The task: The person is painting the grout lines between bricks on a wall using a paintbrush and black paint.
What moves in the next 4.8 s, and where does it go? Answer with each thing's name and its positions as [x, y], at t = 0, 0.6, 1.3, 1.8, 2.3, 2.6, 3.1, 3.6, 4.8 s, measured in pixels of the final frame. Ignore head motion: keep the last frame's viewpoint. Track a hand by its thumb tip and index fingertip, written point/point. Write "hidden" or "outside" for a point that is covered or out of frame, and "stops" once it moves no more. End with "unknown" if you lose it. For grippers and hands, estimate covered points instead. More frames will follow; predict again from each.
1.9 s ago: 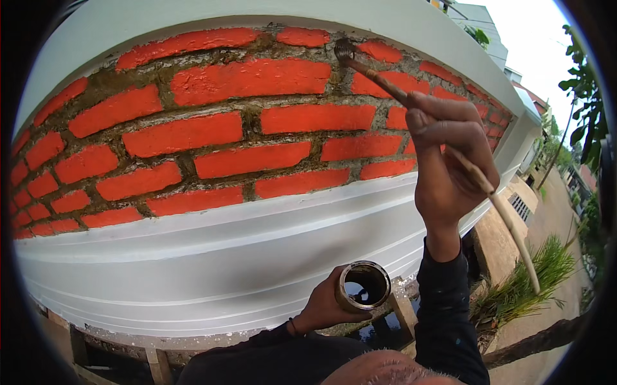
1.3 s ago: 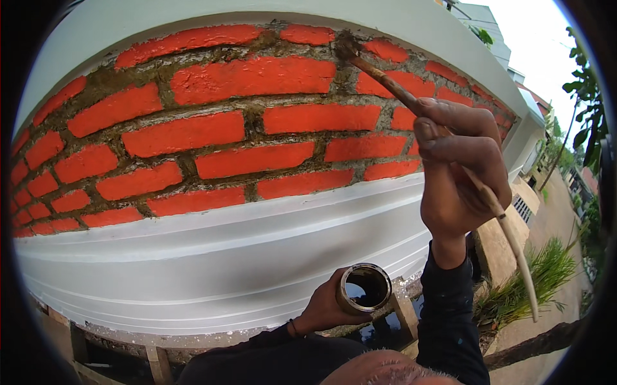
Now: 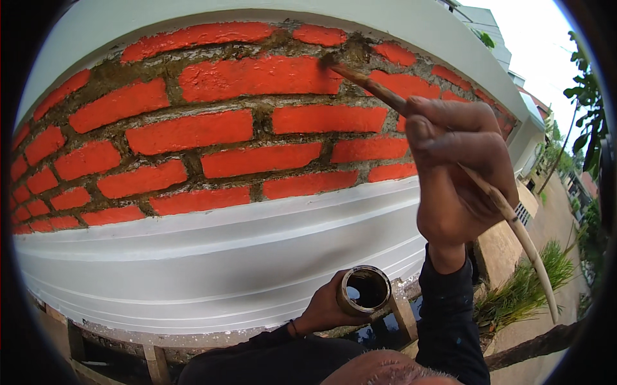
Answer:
long thin wooden paintbrush: [463, 167] [461, 163] [443, 175] [440, 172] [461, 156] [475, 176] [487, 164] [487, 168] [432, 201]
right hand: [415, 126]/[428, 143] [424, 125]/[434, 140] [414, 155]/[422, 171] [409, 158]/[413, 172] [431, 139]/[438, 159] [446, 132]/[453, 147] [464, 129]/[467, 142] [461, 129]/[465, 146] [397, 165]/[397, 181]

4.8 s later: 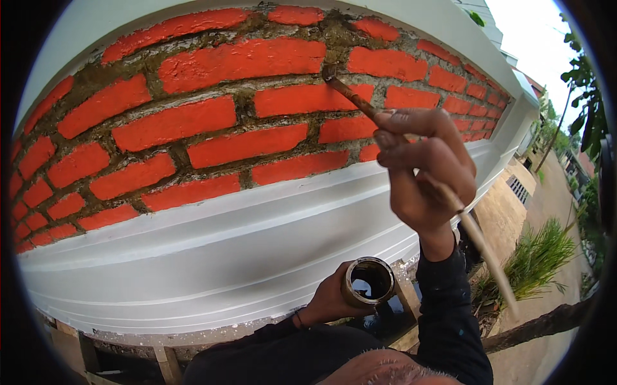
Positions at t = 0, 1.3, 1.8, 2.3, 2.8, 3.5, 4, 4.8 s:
long thin wooden paintbrush: [426, 177] [480, 130] [470, 146] [439, 258] [443, 247] [450, 265] [431, 269] [452, 162]
small open metal paint can: [368, 282] [365, 285] [362, 284] [361, 280] [361, 275] [361, 271] [363, 261] [360, 261]
left hand: [372, 310]/[362, 264] [368, 314]/[360, 266] [367, 312]/[356, 263] [363, 308]/[354, 257] [366, 306]/[355, 253] [367, 301]/[355, 251] [372, 294]/[356, 241] [369, 294]/[354, 242]
right hand: [386, 142]/[388, 157] [438, 102]/[439, 110] [457, 131]/[463, 140] [405, 274]/[404, 277] [421, 254]/[431, 256] [428, 265]/[436, 272] [436, 269]/[448, 265] [470, 179]/[474, 177]

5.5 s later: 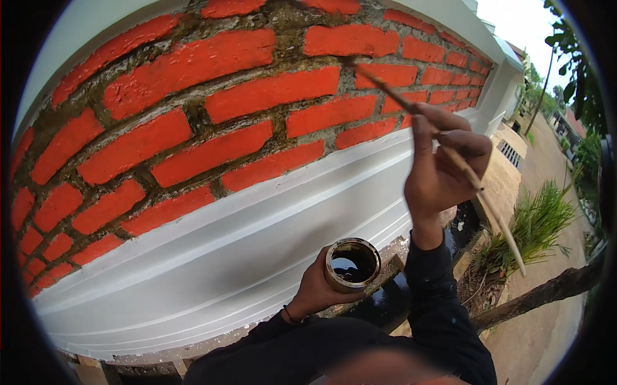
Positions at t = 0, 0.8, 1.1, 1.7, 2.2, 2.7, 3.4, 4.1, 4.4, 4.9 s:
long thin wooden paintbrush: [443, 147] [452, 143] [439, 157] [450, 149] [432, 170] [438, 158] [441, 170] [435, 168] [453, 147] [473, 124]
right hand: [417, 118]/[445, 133] [432, 119]/[459, 139] [409, 125]/[438, 139] [426, 124]/[454, 141] [395, 132]/[422, 143] [395, 122]/[422, 134] [405, 143]/[430, 154] [393, 133]/[411, 143] [421, 112]/[441, 125] [449, 99]/[464, 109]

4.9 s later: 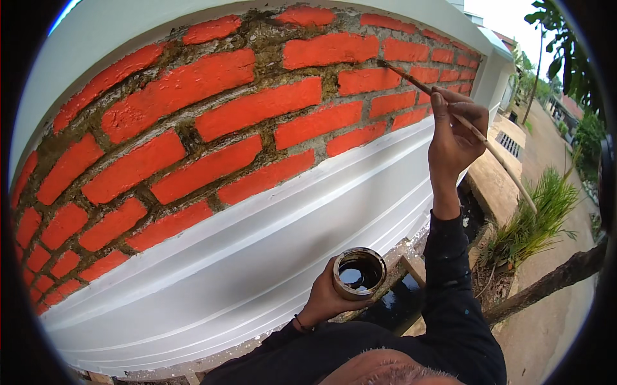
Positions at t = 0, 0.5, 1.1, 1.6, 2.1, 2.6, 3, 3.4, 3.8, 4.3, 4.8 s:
long thin wooden paintbrush: [461, 119] [463, 116] [429, 161] [418, 179] [413, 188] [413, 187] [389, 219] [438, 155] [422, 167] [424, 166] [454, 193]
right hand: [434, 97]/[450, 105] [434, 89]/[448, 96] [380, 123]/[406, 132] [379, 146]/[401, 156] [378, 155]/[403, 164] [368, 157]/[395, 168] [333, 176]/[363, 187] [405, 128]/[425, 139] [385, 139]/[406, 149] [388, 138]/[407, 148] [440, 191]/[465, 188]

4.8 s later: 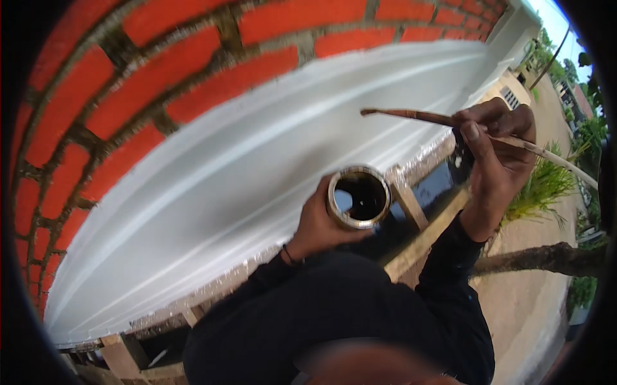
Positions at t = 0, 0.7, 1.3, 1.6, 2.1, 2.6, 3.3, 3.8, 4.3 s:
long thin wooden paintbrush: [482, 132] [477, 184] [438, 186] [405, 169] [416, 132] [361, 166] [377, 142] [402, 144] [458, 115]
small open metal paint can: [358, 198] [369, 196] [361, 186] [353, 182] [353, 201] [347, 208] [352, 203] stops
left hand: [369, 232]/[346, 173] [379, 232]/[360, 170] [374, 222]/[351, 163] [372, 217]/[342, 158] [368, 234]/[343, 178] stops
right hand: [466, 124]/[496, 131] [440, 186]/[463, 186] [444, 183]/[454, 186] [415, 173]/[410, 168] [386, 114]/[426, 130] [304, 136]/[350, 148] [320, 116]/[363, 126] [352, 100]/[386, 121] [428, 76]/[445, 92]

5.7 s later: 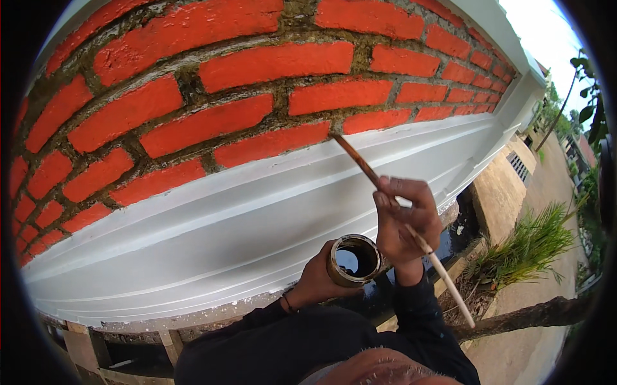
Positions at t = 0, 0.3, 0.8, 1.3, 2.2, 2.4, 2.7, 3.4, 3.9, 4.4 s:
long thin wooden paintbrush: [407, 226] [411, 221] [422, 208] [414, 213] [461, 188] [409, 212] [428, 209] [406, 227] [427, 200] [441, 198]
right hand: [374, 193]/[395, 204] [378, 190]/[397, 199] [383, 171]/[407, 180] [381, 179]/[400, 189] [441, 152]/[452, 167] [373, 170]/[387, 185] [394, 179]/[421, 195] [370, 191]/[388, 204] [387, 165]/[413, 181] [407, 170]/[431, 180]

